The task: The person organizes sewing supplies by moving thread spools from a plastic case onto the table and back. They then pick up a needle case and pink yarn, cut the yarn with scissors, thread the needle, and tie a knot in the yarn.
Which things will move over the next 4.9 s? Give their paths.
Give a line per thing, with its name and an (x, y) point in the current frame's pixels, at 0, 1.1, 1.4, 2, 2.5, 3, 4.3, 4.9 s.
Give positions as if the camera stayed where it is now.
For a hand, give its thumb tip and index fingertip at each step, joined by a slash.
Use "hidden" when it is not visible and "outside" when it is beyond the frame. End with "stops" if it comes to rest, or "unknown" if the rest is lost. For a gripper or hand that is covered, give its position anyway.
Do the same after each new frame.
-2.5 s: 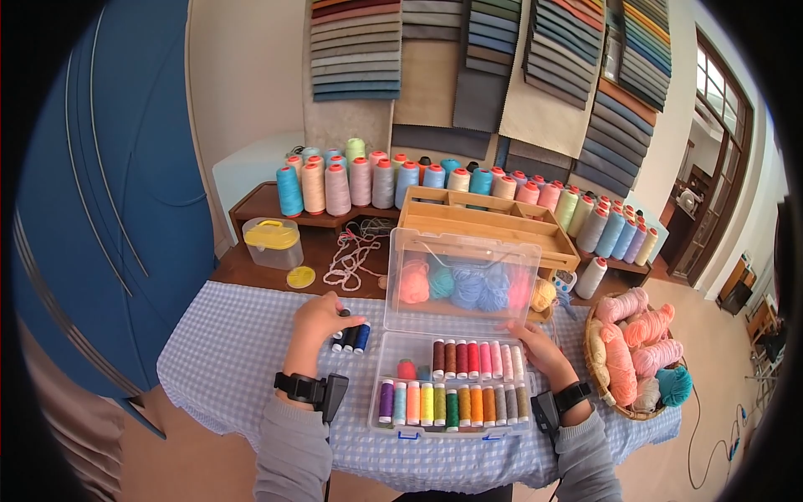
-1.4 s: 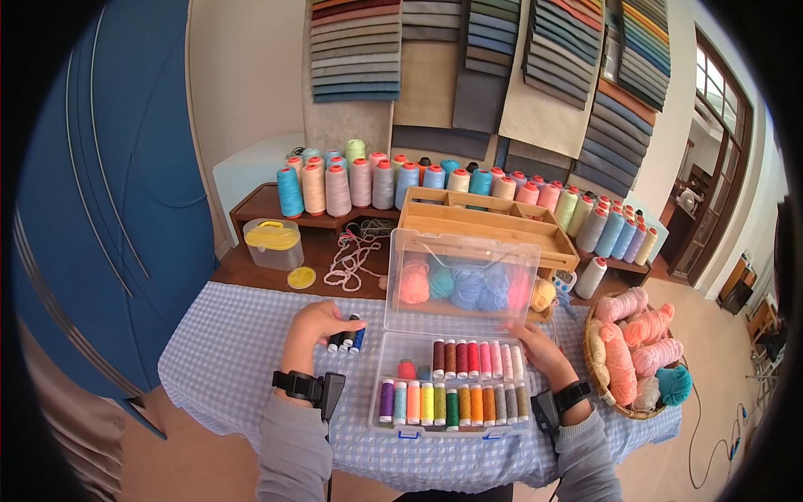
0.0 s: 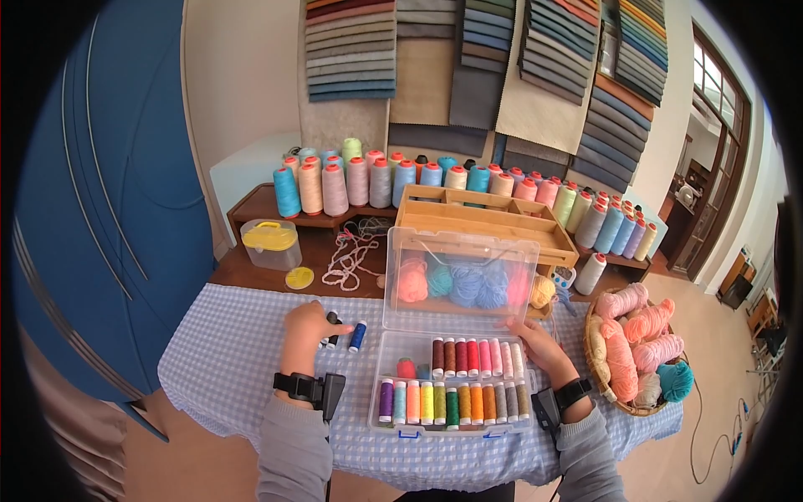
black, dark green and blue thread spools: (336, 333) (361, 337) (365, 339) (370, 330) (360, 332) (359, 338) (374, 339) (374, 339)
maroon and brown thread spools: (449, 356) (449, 356) (449, 356) (449, 356) (449, 356) (449, 356) (467, 354) (462, 357)
left hand: (352, 334)/(317, 321) (371, 320)/(358, 323) (376, 324)/(359, 320) (374, 342)/(366, 318) (371, 331)/(363, 316) (368, 320)/(369, 310) (481, 359)/(470, 343) (455, 383)/(476, 348)

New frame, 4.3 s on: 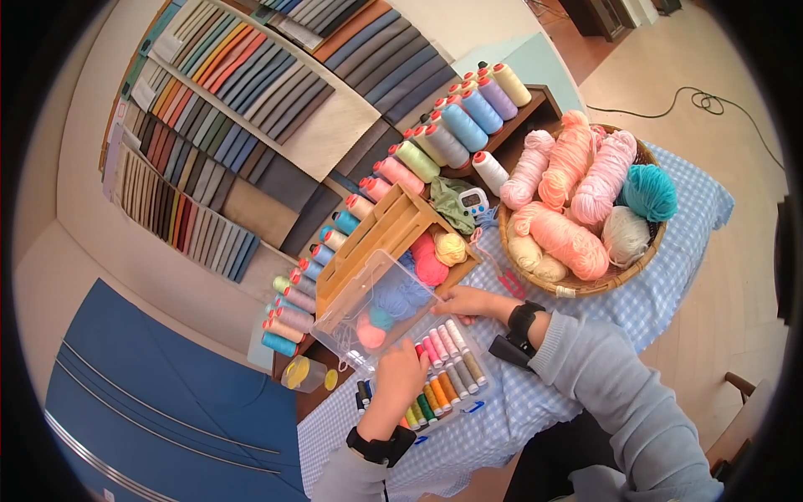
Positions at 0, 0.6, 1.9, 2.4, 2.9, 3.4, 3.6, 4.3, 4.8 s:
maroon and brown thread spools: (422, 355) (411, 365) (416, 358) (413, 358) (335, 397) (358, 403) (348, 404) stops
left hand: (425, 355)/(407, 352) (409, 391)/(406, 357) (430, 371)/(412, 345) (426, 362)/(417, 343) (342, 391)/(336, 384) (345, 389)/(341, 381) (349, 396)/(338, 380) (410, 427)/(390, 416) (426, 407)/(401, 395)

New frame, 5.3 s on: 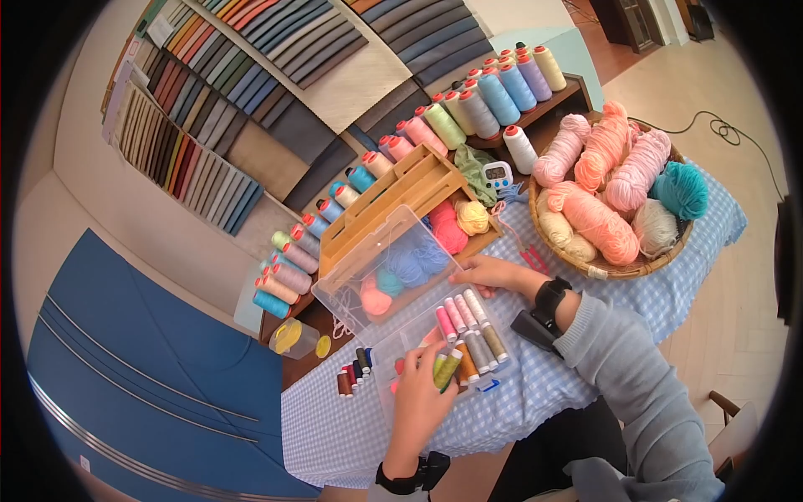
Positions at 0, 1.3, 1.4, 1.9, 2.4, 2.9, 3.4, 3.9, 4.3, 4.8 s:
purple, pastel and green thread spools: (442, 369) (328, 387) (330, 388) (328, 390) stops
orange and grey thread spools: (481, 351) (481, 351) (481, 351) (481, 351) (481, 351) (484, 357) (470, 373) (415, 378) (283, 362) (306, 403)
left hand: (454, 379)/(441, 347) (337, 384)/(314, 370) (338, 385)/(319, 371) unknown

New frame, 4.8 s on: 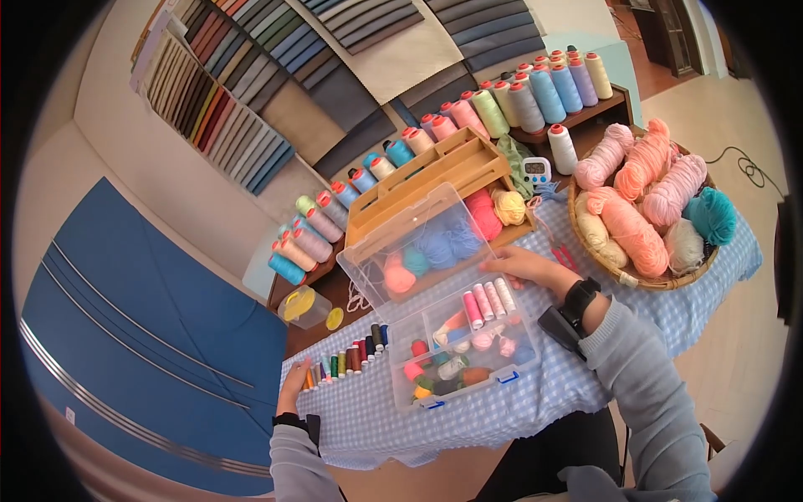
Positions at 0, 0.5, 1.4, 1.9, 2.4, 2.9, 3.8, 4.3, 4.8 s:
left hand: (310, 359)/(309, 367) (303, 356)/(303, 361) (310, 355)/(313, 348) (314, 356)/(317, 357) (322, 362)/(321, 356) (335, 340)/(318, 327) (483, 305)/(471, 297) (494, 298)/(481, 289) (502, 300)/(491, 280)

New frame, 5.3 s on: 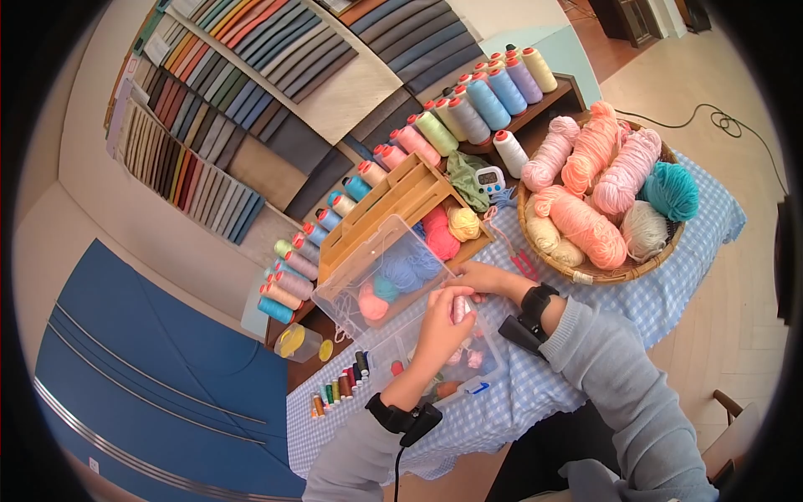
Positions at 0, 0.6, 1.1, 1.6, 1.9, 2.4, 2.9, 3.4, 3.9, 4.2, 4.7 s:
pink and white thread spools: (459, 309) (358, 333) (353, 396) (346, 400) stops
red thread snips: (523, 264) (523, 264) (523, 264) (523, 264) (523, 264) (523, 264) (523, 264) (523, 264) (529, 274) (517, 281) (494, 295)
left hand: (472, 314)/(466, 292) (372, 341)/(366, 320) (366, 406)/(345, 382) (337, 361)/(332, 344) (334, 335)/(352, 320) (349, 336)/(362, 321) stops
right hand: (443, 285)/(446, 291) (442, 287)/(450, 292) (442, 288)/(451, 290) (442, 287)/(454, 292) (440, 281)/(447, 286) (438, 261)/(443, 262) (472, 227)/(470, 220) (500, 245)/(496, 224) (506, 256)/(508, 236) (509, 244)/(506, 230) (502, 241)/(508, 230)

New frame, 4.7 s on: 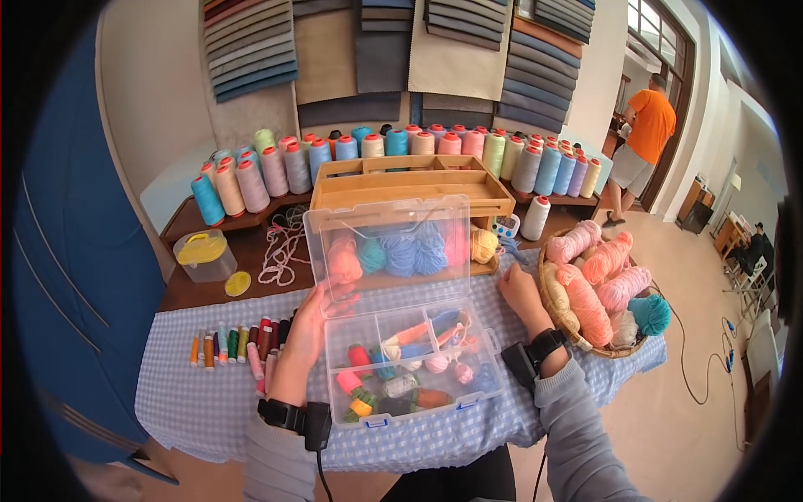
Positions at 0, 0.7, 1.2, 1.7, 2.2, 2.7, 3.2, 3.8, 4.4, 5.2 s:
red thread snips: (506, 322) (495, 328) (474, 333) (452, 331) (450, 322) (453, 313) (443, 325) (440, 336) stops
pink yarn strand: hidden (456, 310) (419, 322) (395, 317) (393, 316) (384, 317) (381, 309) (402, 319) (409, 320) (402, 333)
left hand: (319, 285)/(343, 278) (310, 288)/(314, 256) (414, 338)/(425, 332) (359, 285)/(381, 291) (349, 280)/(370, 280) (347, 283)/(363, 281) (382, 309)/(399, 316) (393, 323)/(407, 342) (399, 339)/(410, 352) (396, 346)/(416, 320)
right hand: (502, 280)/(510, 273) (454, 310)/(452, 309) (437, 318)/(427, 317) (441, 326)/(424, 262) (438, 306)/(423, 266) (444, 297)/(419, 283) (438, 303)/(420, 314) (430, 321)/(413, 337) (426, 321)/(416, 335) (427, 325)/(421, 336)

